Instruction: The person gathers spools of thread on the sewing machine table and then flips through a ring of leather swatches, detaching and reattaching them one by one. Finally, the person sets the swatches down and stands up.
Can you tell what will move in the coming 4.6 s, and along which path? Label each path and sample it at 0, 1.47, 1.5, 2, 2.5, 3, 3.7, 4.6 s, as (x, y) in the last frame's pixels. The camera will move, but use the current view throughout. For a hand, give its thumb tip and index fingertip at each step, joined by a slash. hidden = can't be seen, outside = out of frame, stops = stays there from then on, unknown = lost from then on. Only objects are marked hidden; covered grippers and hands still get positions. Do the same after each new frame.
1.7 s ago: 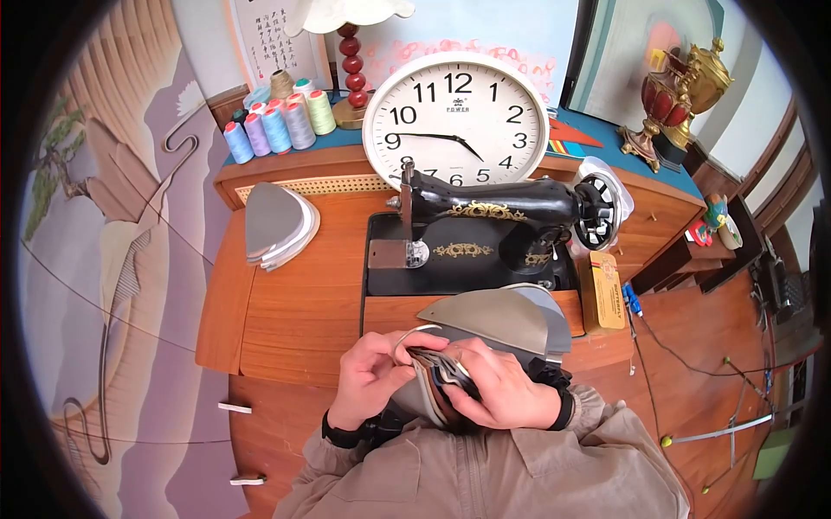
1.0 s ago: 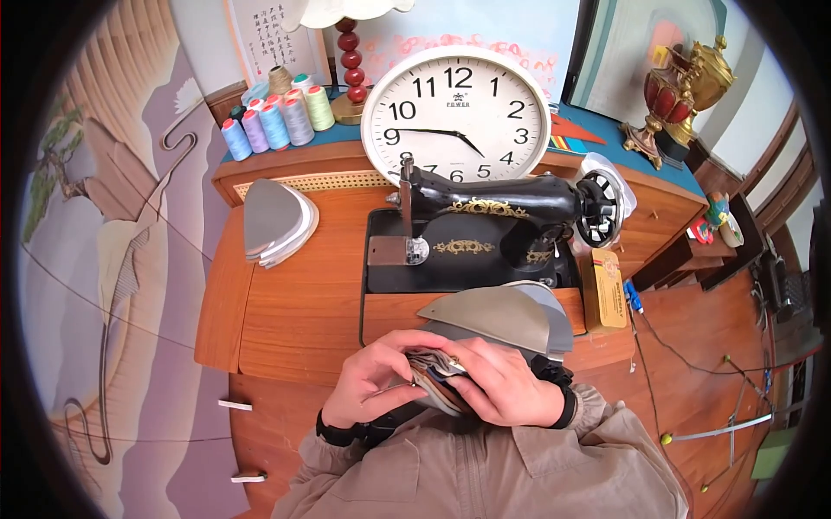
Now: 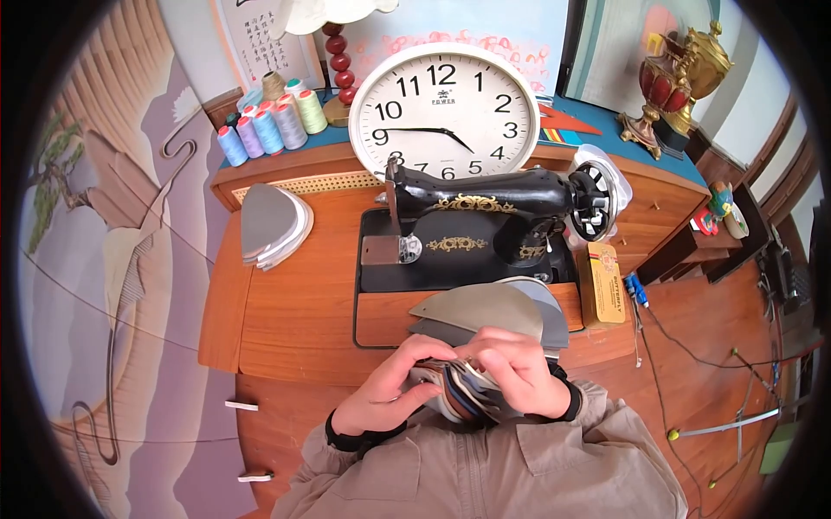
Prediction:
ring of leather swatches: (452, 389) (453, 382) (455, 382) (469, 386) (451, 410) (423, 405) (426, 401) (461, 393)
olive-taupe leather swatch: (483, 310) (462, 308) (463, 308) (478, 304) (476, 307) (468, 305) (480, 305) (481, 355)
left hand: (436, 386)/(447, 352) (423, 381)/(439, 342) (425, 380)/(441, 341) (440, 386)/(459, 349) (427, 429)/(448, 391) (396, 418)/(413, 383) (406, 412)/(423, 376) (442, 398)/(465, 363)
right hand: (474, 363)/(456, 352) (470, 319)/(469, 300) (470, 320)/(470, 301) (461, 338)/(457, 317) (453, 347)/(450, 311) (446, 332)/(442, 314) (455, 323)/(453, 315) (465, 360)/(453, 348)

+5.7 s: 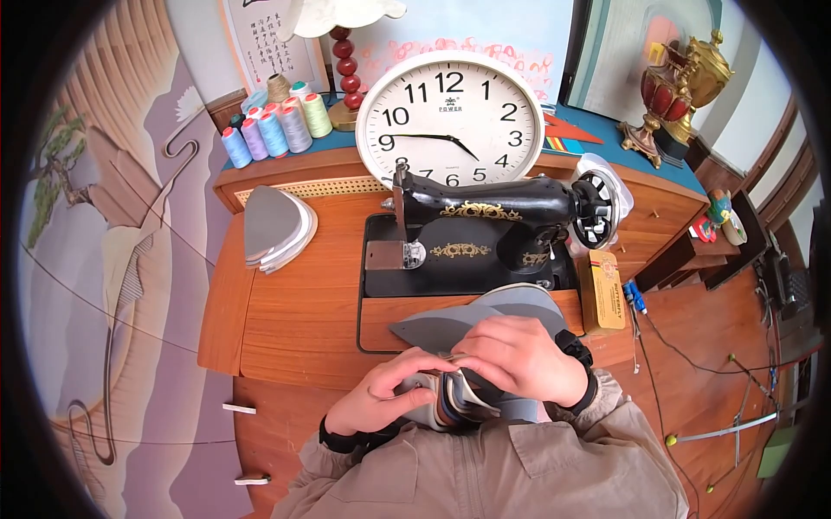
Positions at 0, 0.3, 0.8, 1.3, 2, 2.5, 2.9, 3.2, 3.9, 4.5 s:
ring of leather swatches: (452, 397) (461, 397) (469, 396) (457, 398) (439, 397) (448, 401) (465, 403) (466, 401) (437, 398) (428, 394)
olive-taupe leather swatch: (475, 372) (483, 369) (498, 375) (480, 360) (459, 361) (467, 368) (493, 363) (495, 361) (460, 356) (448, 350)
left hand: (435, 397)/(453, 368) (444, 398)/(463, 368) (452, 397)/(465, 366) (440, 396)/(446, 363) (421, 395)/(425, 367) (437, 396)/(444, 369) (448, 402)/(458, 376) (453, 401)/(460, 373) (420, 398)/(423, 374) (414, 389)/(411, 357)
right hand: (465, 364)/(464, 354) (480, 358)/(476, 351) (492, 369)/(486, 360) (477, 374)/(479, 361) (458, 377)/(451, 359) (479, 384)/(475, 366) (505, 369)/(491, 370) (493, 375)/(490, 373) (459, 388)/(444, 371) (452, 383)/(444, 371)

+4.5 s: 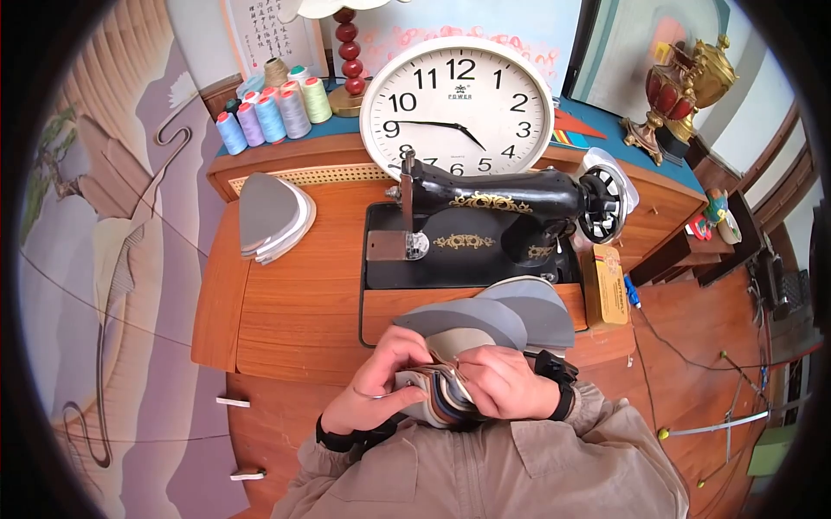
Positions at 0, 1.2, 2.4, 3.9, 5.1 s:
ring of leather swatches: (443, 393) (473, 397) (453, 396) (424, 414) (452, 405)
olive-taupe leather swatch: (461, 346) hidden (478, 377) (454, 401) (480, 392)
dark gray leather swatch: (461, 317) (461, 317) (451, 324) (474, 311) (490, 310)
left hand: (428, 388)/(426, 355) (457, 398)/(477, 378) (434, 403)/(445, 391) (384, 430)/(394, 418) (421, 418)/(434, 406)
right hand: (465, 381)/(459, 369) (502, 382)/(492, 375) (464, 338)/(457, 310) (471, 335)/(474, 308) (491, 341)/(479, 324)

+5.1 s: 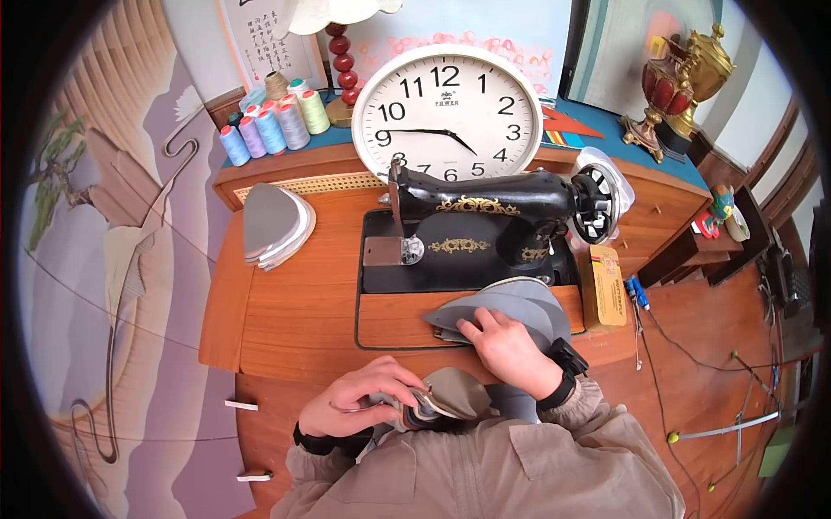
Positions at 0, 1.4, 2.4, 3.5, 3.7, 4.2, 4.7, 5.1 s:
ring of leather swatches: (431, 404) (426, 403) (452, 402) (431, 406) (427, 405) (438, 403) (451, 403) (448, 402)
dark gray leather swatch: (480, 313) (477, 326) (474, 370) (453, 391) (448, 391) (460, 380) (481, 380) (460, 377)
left hand: (401, 415)/(413, 404) (402, 411)/(414, 401) (432, 408)/(444, 396) (411, 410)/(423, 397) (409, 410)/(420, 398) (417, 408)/(429, 395) (430, 410)/(446, 396) (428, 406)/(442, 391)
right hand: (481, 343)/(468, 326) (456, 342)/(448, 329) (469, 363)/(464, 356) (448, 387)/(442, 376) (446, 387)/(439, 375) (451, 385)/(450, 373) (473, 382)/(467, 375) (472, 390)/(467, 373)

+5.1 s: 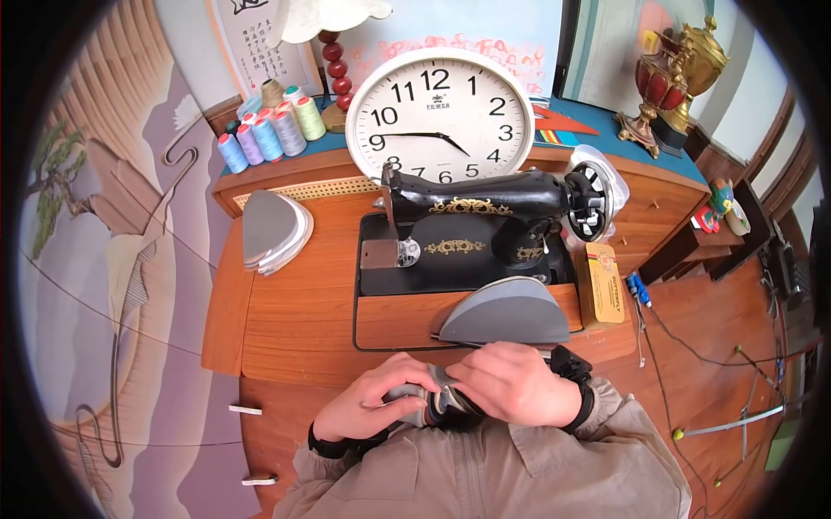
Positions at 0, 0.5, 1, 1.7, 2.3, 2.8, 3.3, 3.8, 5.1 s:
ring of leather swatches: (441, 401) (431, 400) (424, 400) (444, 399) (445, 398) (428, 394) (428, 388) (446, 388) (435, 389)
olive-taupe leather swatch: hidden hidden hidden hidden hidden (454, 382) (453, 380) (473, 380) hidden
dark gray leather swatch: (452, 376) (454, 368) (449, 371) (467, 367) (469, 370) (479, 317) (455, 316) (458, 334) (462, 358)
left hand: (422, 405)/(436, 390) (413, 404)/(426, 389) (408, 403)/(421, 389) (429, 406)/(443, 391) (428, 405)/(438, 391) (403, 404)/(414, 390) (411, 393)/(420, 378) (429, 384)/(438, 369) (413, 391)/(423, 358)
right hand: (465, 389)/(460, 372) (452, 381)/(449, 369) (442, 373)/(442, 362) (463, 374)/(462, 360) (469, 363)/(471, 358) (477, 311)/(484, 302) (451, 329)/(454, 318) (459, 343)/(452, 344) (468, 359)/(454, 348)

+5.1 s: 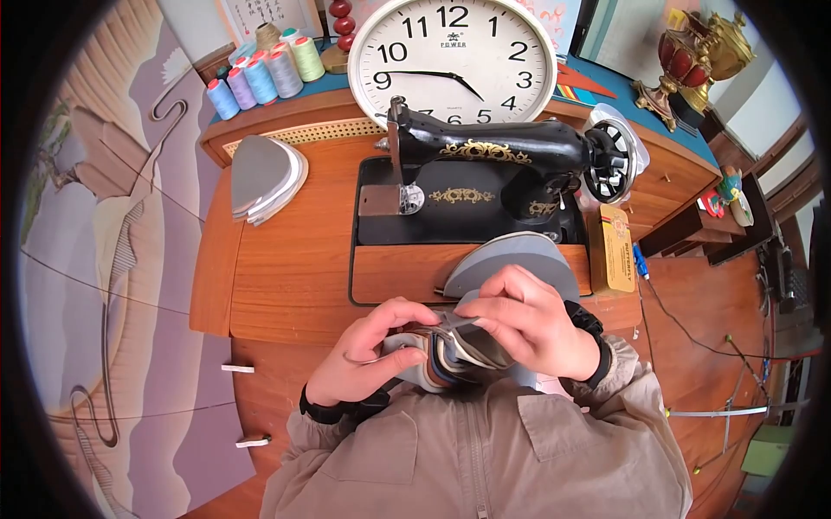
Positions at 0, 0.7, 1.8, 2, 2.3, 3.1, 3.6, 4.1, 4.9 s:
ring of leather swatches: (445, 354) (434, 359) (450, 362) (452, 360) (445, 360) (426, 355) (443, 351) (453, 351) (452, 357)
dark gray leather swatch: (478, 319) (459, 318) (481, 330) (482, 331) (476, 330) (462, 340) (478, 335) (491, 346) (484, 352)
gray leather swatch: (523, 266) (523, 266) (523, 266) (523, 266) (523, 266) (512, 276) (519, 273) (483, 305) (499, 296)
left hand: (420, 356)/(433, 318) (416, 356)/(429, 319) (430, 365)/(441, 326) (434, 364)/(444, 314) (425, 363)/(447, 314) (403, 357)/(421, 341) (413, 349)/(429, 327) (436, 342)/(448, 322) (431, 355)/(439, 335)
right hand: (484, 321)/(470, 308) (485, 336)/(455, 307) (476, 346)/(475, 336) (477, 352)/(476, 340) (470, 353)/(463, 342) (469, 280)/(467, 265) (472, 293)/(468, 275) (471, 302)/(457, 297) (478, 321)/(467, 311)

